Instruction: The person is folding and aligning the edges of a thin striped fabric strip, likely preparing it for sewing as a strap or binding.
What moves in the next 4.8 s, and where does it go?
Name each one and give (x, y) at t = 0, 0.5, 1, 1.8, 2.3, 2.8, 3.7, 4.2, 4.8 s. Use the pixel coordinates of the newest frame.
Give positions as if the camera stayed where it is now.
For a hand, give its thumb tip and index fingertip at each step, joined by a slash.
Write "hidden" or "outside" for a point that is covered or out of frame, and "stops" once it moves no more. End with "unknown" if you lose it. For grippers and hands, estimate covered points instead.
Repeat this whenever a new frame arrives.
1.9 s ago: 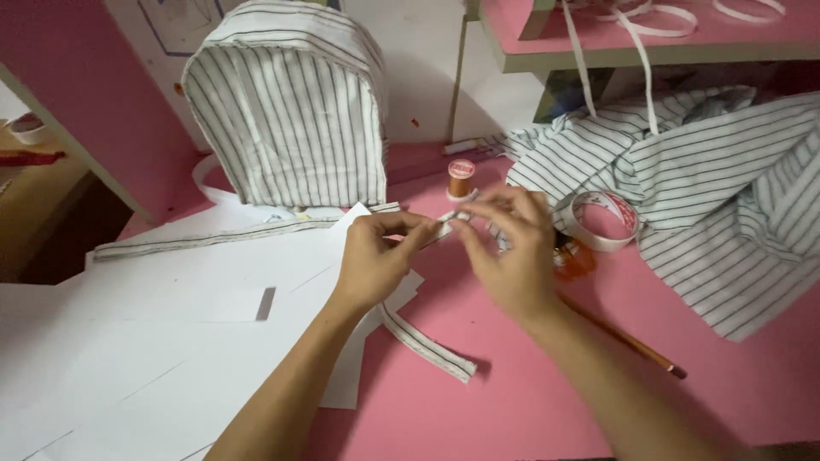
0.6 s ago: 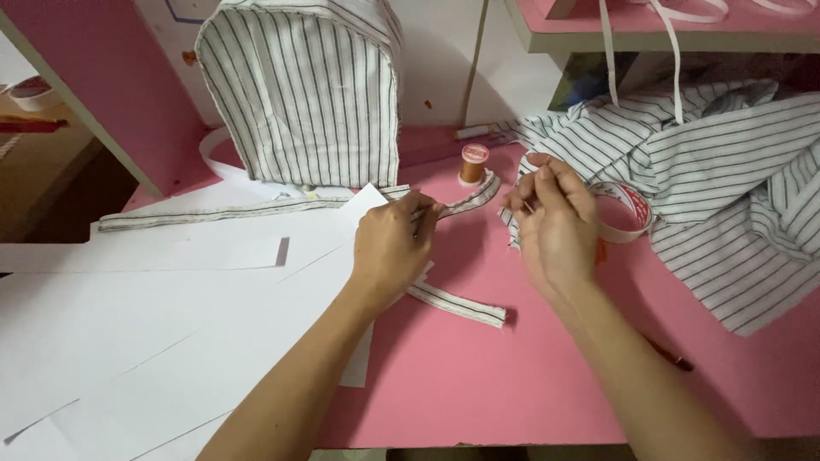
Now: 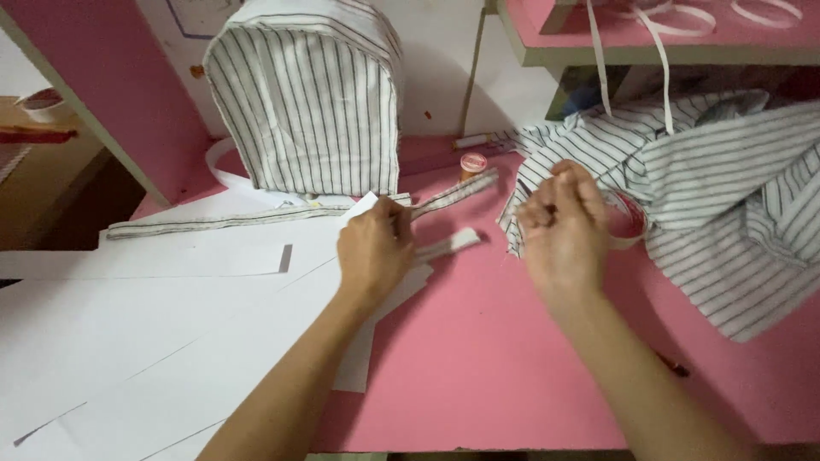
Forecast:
thin striped fabric strip: (418, 210) (414, 201) (408, 190) (401, 187) (450, 210) (436, 215) (440, 219) stops
sewing needle with thread: hidden hidden (476, 217) hidden hidden hidden (460, 222) stops
left hand: (406, 222)/(402, 223) (406, 202)/(404, 209) (400, 188)/(404, 193) (391, 184)/(398, 188) (454, 227)/(472, 239) (449, 226)/(444, 177) (453, 226)/(453, 210) (447, 227)/(451, 223) (447, 228)/(446, 224)
right hand: (567, 172)/(558, 172) (597, 160)/(584, 152) (481, 230)/(471, 218) (583, 167)/(572, 153) (470, 209)/(463, 193) (540, 176)/(523, 158) (468, 226)/(453, 223) (466, 229)/(451, 232) (465, 231)/(452, 231)

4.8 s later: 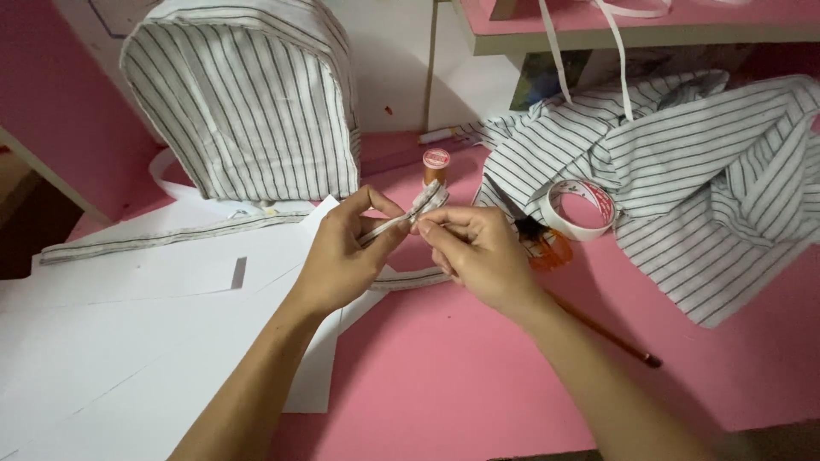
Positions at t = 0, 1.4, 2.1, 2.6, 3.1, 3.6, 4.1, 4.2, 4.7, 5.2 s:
thin striped fabric strip: (400, 222) (420, 216) (410, 232) (413, 237) (417, 236) (393, 222) (403, 225) stops
left hand: (404, 228)/(403, 223) (425, 220)/(423, 206) (417, 227)/(416, 222) (422, 239)/(418, 233) (412, 239)/(401, 211) (395, 232)/(393, 200) (395, 232)/(396, 233) (396, 231)/(398, 232) (399, 222)/(401, 218) (401, 224)/(404, 219)
right hand: (424, 230)/(410, 231) (431, 209)/(423, 219) (429, 215)/(423, 221) (423, 223)/(423, 224) (509, 157)/(506, 161) (589, 131)/(576, 134) (434, 234)/(423, 228) (428, 238)/(415, 241) (432, 245)/(410, 237) (433, 249)/(415, 237)

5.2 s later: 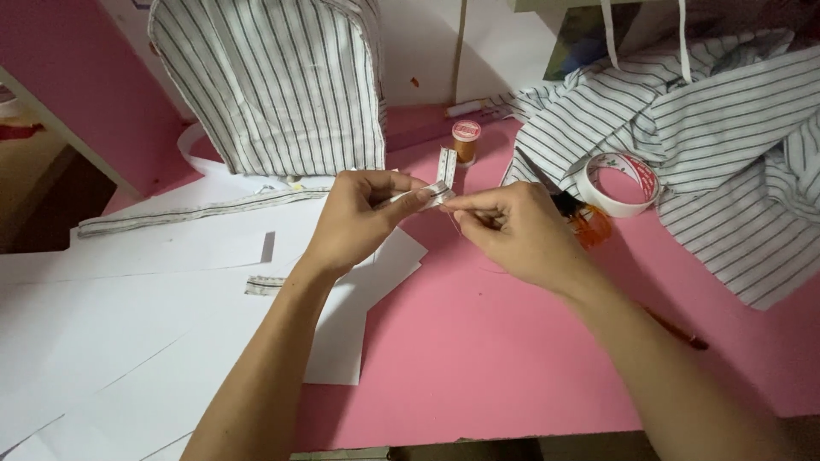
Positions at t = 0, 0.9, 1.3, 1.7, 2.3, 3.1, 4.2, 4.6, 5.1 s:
thin striped fabric strip: (430, 193) (410, 219) (417, 202) (441, 203) (428, 202) (419, 195) (396, 171) (422, 186) (421, 188)
sewing needle with thread: (443, 206) (451, 194) (454, 189) hidden hidden hidden hidden (451, 193) (447, 193)
left hand: (430, 196)/(433, 192) (438, 214)/(447, 210) (445, 216)/(453, 187) (428, 192)/(436, 190) (443, 207)/(446, 196) (429, 202)/(428, 201) (396, 175)/(396, 173) (438, 200)/(436, 186) (441, 202)/(439, 190)
right hand: (464, 222)/(445, 210) (451, 227)/(456, 244) (465, 182)/(458, 177) (466, 177)/(462, 190) (463, 182)/(464, 199) (468, 175)/(472, 156) (519, 155)/(516, 147) (458, 201)/(452, 197) (462, 206)/(447, 205)

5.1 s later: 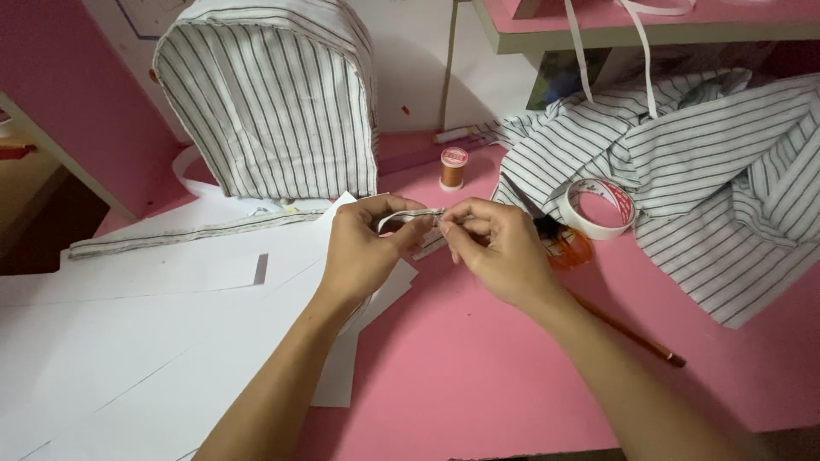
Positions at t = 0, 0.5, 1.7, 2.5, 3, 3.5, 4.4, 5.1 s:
thin striped fabric strip: (413, 214) (411, 212) (412, 216) (425, 223) (427, 234) (415, 227) (363, 178) (402, 221)
sewing needle with thread: (438, 219) (437, 217) (438, 218) hidden hidden hidden (411, 251) (469, 188)
left hand: (432, 228)/(430, 215) (430, 224)/(430, 213) (433, 224)/(428, 217) (423, 233)/(437, 225) (431, 224)/(447, 220) (430, 221)/(423, 194) (353, 189)/(351, 185) (405, 222)/(413, 202)
right hand: (452, 231)/(438, 230) (448, 229)/(435, 226) (447, 226)/(435, 224) (447, 220)/(442, 225) (450, 214)/(442, 213) (468, 192)/(476, 166) (422, 254)/(416, 252) (486, 182)/(482, 176)

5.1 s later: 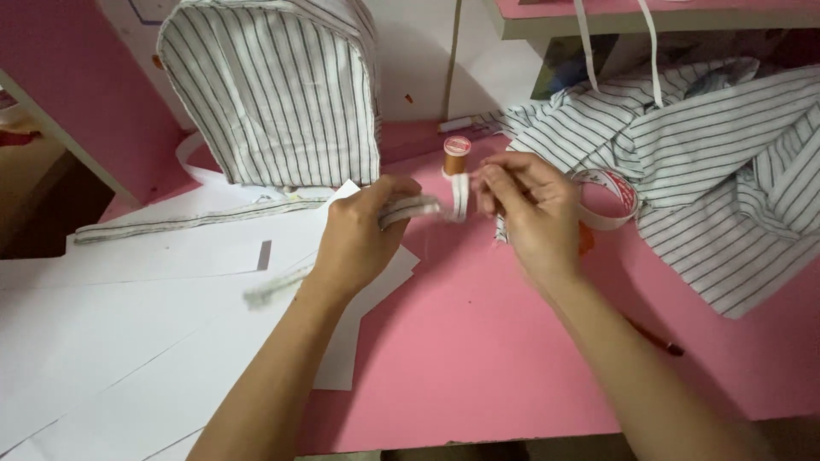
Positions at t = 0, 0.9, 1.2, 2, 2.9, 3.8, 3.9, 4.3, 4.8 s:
sewing needle with thread: (471, 175) (434, 218) (433, 218) (431, 224) hidden hidden hidden hidden hidden
left hand: (408, 210)/(416, 190) (408, 205)/(418, 216) (410, 213)/(418, 218) (403, 219)/(411, 222) (417, 230)/(429, 224) (428, 226)/(432, 220) (428, 226)/(430, 221) (428, 231)/(428, 225) (426, 225)/(432, 221)
right hand: (489, 170)/(485, 163) (443, 212)/(435, 211) (443, 214)/(434, 216) (436, 220)/(426, 218) (441, 230)/(446, 223) (438, 225)/(438, 228) (438, 229)/(439, 236) (436, 225)/(434, 231) (440, 219)/(432, 214)

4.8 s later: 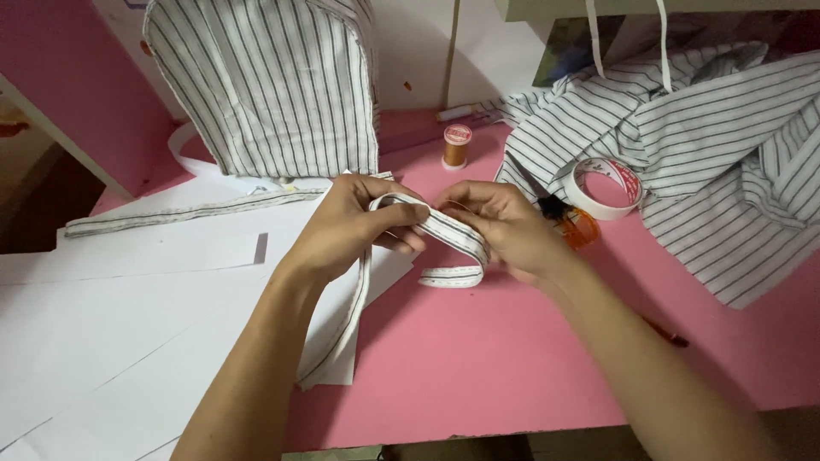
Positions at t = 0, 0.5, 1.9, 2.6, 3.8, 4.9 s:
left hand: (426, 216)/(432, 212) (424, 216)/(430, 211) (423, 212)/(426, 212) (430, 217)/(429, 217) (434, 216)/(437, 209) (424, 226)/(428, 236)
right hand: (440, 210)/(431, 205) (442, 208)/(431, 204) (445, 207)/(431, 199) (437, 209)/(433, 211) (497, 161)/(507, 144) (451, 212)/(434, 213)

